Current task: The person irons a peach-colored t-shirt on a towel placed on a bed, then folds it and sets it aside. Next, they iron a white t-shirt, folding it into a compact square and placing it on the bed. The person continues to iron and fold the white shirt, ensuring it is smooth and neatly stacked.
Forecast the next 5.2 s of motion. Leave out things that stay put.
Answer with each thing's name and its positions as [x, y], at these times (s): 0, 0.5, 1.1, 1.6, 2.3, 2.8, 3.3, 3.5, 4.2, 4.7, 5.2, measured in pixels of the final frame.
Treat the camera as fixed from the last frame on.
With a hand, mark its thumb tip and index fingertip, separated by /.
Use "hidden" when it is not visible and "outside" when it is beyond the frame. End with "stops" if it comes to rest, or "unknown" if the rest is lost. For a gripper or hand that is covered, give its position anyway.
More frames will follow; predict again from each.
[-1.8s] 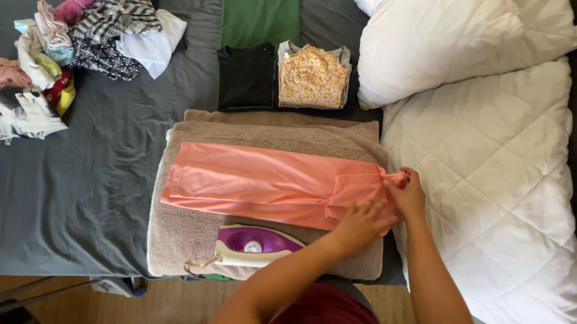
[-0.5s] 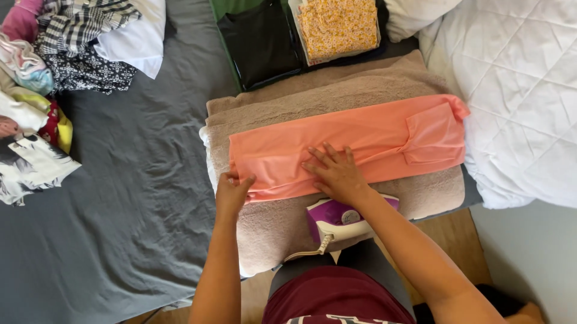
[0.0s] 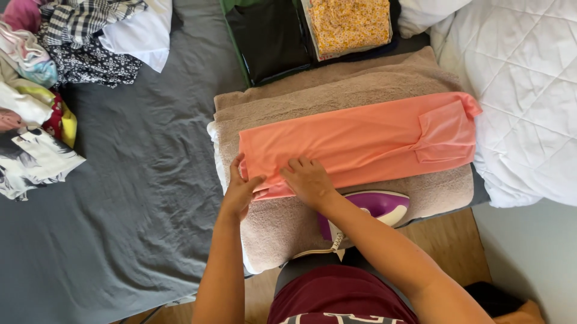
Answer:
purple and white iron: [362, 214] [362, 214] [362, 214] [362, 214] [362, 214] [362, 214] [362, 217] [341, 179] [261, 173] [247, 201] [276, 225]
left hand: [265, 177]/[243, 153] [257, 172]/[243, 147] [253, 145]/[248, 133] [249, 137]/[251, 131] [245, 133]/[235, 119] [363, 225]/[362, 204] [362, 227]/[368, 201] [355, 183]/[351, 161] [279, 159]/[260, 156] [255, 201]/[239, 182] [294, 243]/[293, 219]
right hand: [286, 179]/[286, 172] [281, 178]/[280, 176] [271, 176]/[271, 168] [265, 171]/[264, 168] [256, 182]/[247, 177] [372, 166]/[371, 151] [391, 171]/[383, 157] [392, 172]/[382, 163] [389, 170]/[382, 163] [342, 180]/[336, 160] [283, 161]/[284, 149]

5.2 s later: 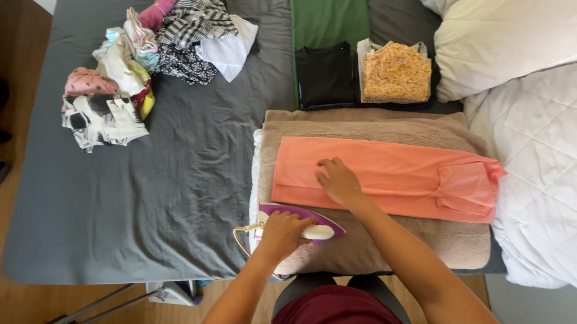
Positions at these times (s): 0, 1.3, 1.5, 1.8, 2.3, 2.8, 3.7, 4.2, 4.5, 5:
peach t-shirt: [383, 178] [410, 181] [411, 181] [411, 182] [412, 180] [415, 180] [377, 181] stops
purple and white iron: [298, 227] [289, 228] [301, 227] [312, 230] [313, 228] [314, 230] [294, 239] [305, 187] [295, 178] [344, 197]
left hand: [311, 244]/[316, 222] [303, 240]/[305, 219] [315, 240]/[318, 216] [330, 244]/[330, 227] [331, 244]/[330, 226] [330, 244]/[329, 228] [291, 249]/[304, 219] [330, 175]/[326, 158] [304, 161]/[293, 146] [369, 186]/[359, 167]
right hand: [316, 173]/[318, 164] [398, 190]/[405, 163] [410, 190]/[417, 163] [415, 191]/[425, 164] [419, 182]/[431, 154] [344, 171]/[352, 155] [297, 172]/[296, 151] [354, 199]/[364, 175] [359, 196]/[367, 171] [366, 196]/[364, 176]

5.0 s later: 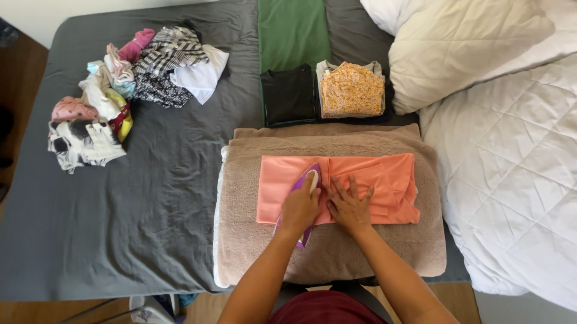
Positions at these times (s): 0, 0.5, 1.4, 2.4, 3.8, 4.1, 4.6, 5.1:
peach t-shirt: [337, 189] [337, 189] [332, 188] [340, 185] [352, 186] [355, 187] [353, 181] [351, 138]
purple and white iron: [302, 202] [248, 208] [212, 229] [224, 229] [294, 206] stops
left hand: [319, 189]/[313, 173] [247, 185]/[238, 174] [214, 213]/[211, 199] [227, 212]/[219, 198] [331, 178]/[311, 162] [325, 174]/[304, 172] [344, 185]/[330, 175] [361, 163]/[372, 156]
right hand: [329, 203]/[325, 183] [331, 202]/[324, 185] [261, 192]/[258, 185] [370, 190]/[366, 163] [379, 168]/[382, 174] [388, 165]/[389, 170] [382, 141]/[372, 158] [384, 114]/[359, 123]

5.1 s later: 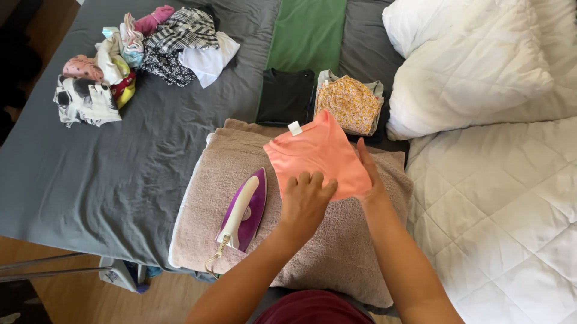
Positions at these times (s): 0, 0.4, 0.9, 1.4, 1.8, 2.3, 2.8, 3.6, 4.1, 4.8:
peach t-shirt: [318, 160] [321, 203] [315, 206] [315, 206] [315, 206] [315, 206] [313, 205] [314, 218] [259, 136] [260, 98]
purple and white iron: [243, 212] [243, 212] [243, 212] [246, 206] [284, 215] [272, 211] [242, 205] [238, 215] stops
left hand: [318, 187]/[330, 183] [326, 246]/[326, 225] [277, 218]/[273, 194] [257, 200]/[247, 179] [297, 213]/[296, 198] [280, 209]/[275, 192] [248, 195]/[236, 181] [299, 223]/[297, 220] [235, 130]/[241, 120] [244, 116]/[236, 106]
right hand: [363, 144]/[338, 147] [357, 205]/[359, 194] [343, 215]/[353, 204] [340, 203]/[342, 201] [339, 206]/[344, 206] [340, 206]/[344, 205] [337, 206]/[342, 206] [334, 227]/[333, 215] [293, 152]/[299, 140] [283, 126]/[296, 116]

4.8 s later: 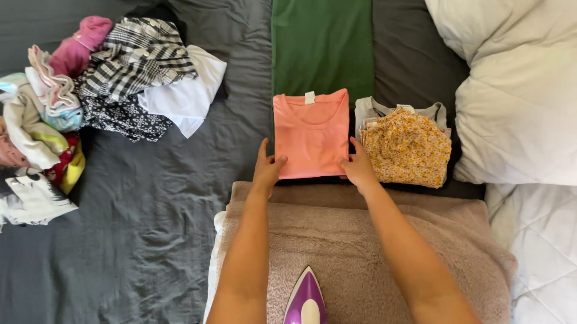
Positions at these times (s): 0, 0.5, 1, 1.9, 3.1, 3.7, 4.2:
peach t-shirt: [311, 136] [335, 135] stops
purple and white iron: [307, 304] [307, 304] [307, 304] [307, 304] [307, 304] [307, 304] [332, 305]
white t-shirt: [188, 93] [188, 93] [188, 93] [188, 93] [300, 200] [429, 269] outside
left hand: [286, 158]/[266, 141] [286, 170]/[274, 150] [224, 184]/[214, 173] [243, 136]/[225, 129] [311, 270]/[289, 245] [398, 318]/[369, 299] outside/[341, 288]
right hand: [341, 160]/[352, 139] [318, 172]/[319, 150] [259, 187]/[254, 173] [258, 165]/[252, 145] [277, 203]/[280, 203] [470, 287]/[485, 229] outside

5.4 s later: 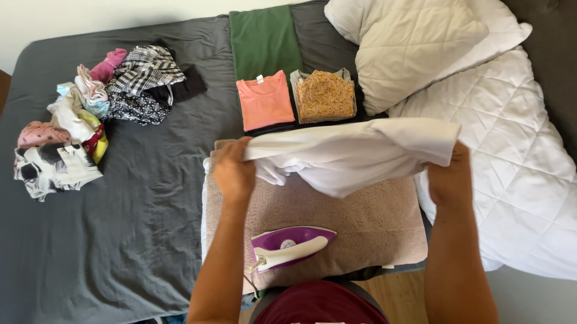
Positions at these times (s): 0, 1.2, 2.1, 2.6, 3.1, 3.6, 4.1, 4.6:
purple and white iron: [291, 247] [291, 247] [291, 247] [291, 247] [284, 235] [243, 217] [253, 206] [282, 213]
white t-shirt: [347, 155] [315, 155] [313, 162] [321, 176] [321, 176] [321, 176] [321, 176] [327, 177]
left hand: [246, 151]/[251, 141] [231, 201]/[235, 198] [226, 214]/[234, 214] [281, 240]/[282, 226] [290, 236]/[290, 209] [248, 209]/[238, 195] [260, 204]/[253, 186] [293, 212]/[294, 195]
right hand: [416, 139]/[418, 140] [391, 193]/[397, 189] [366, 209]/[354, 207] [369, 236]/[344, 219] [352, 232]/[333, 223] [342, 231]/[323, 227] [370, 216]/[359, 207] [395, 191]/[405, 196]

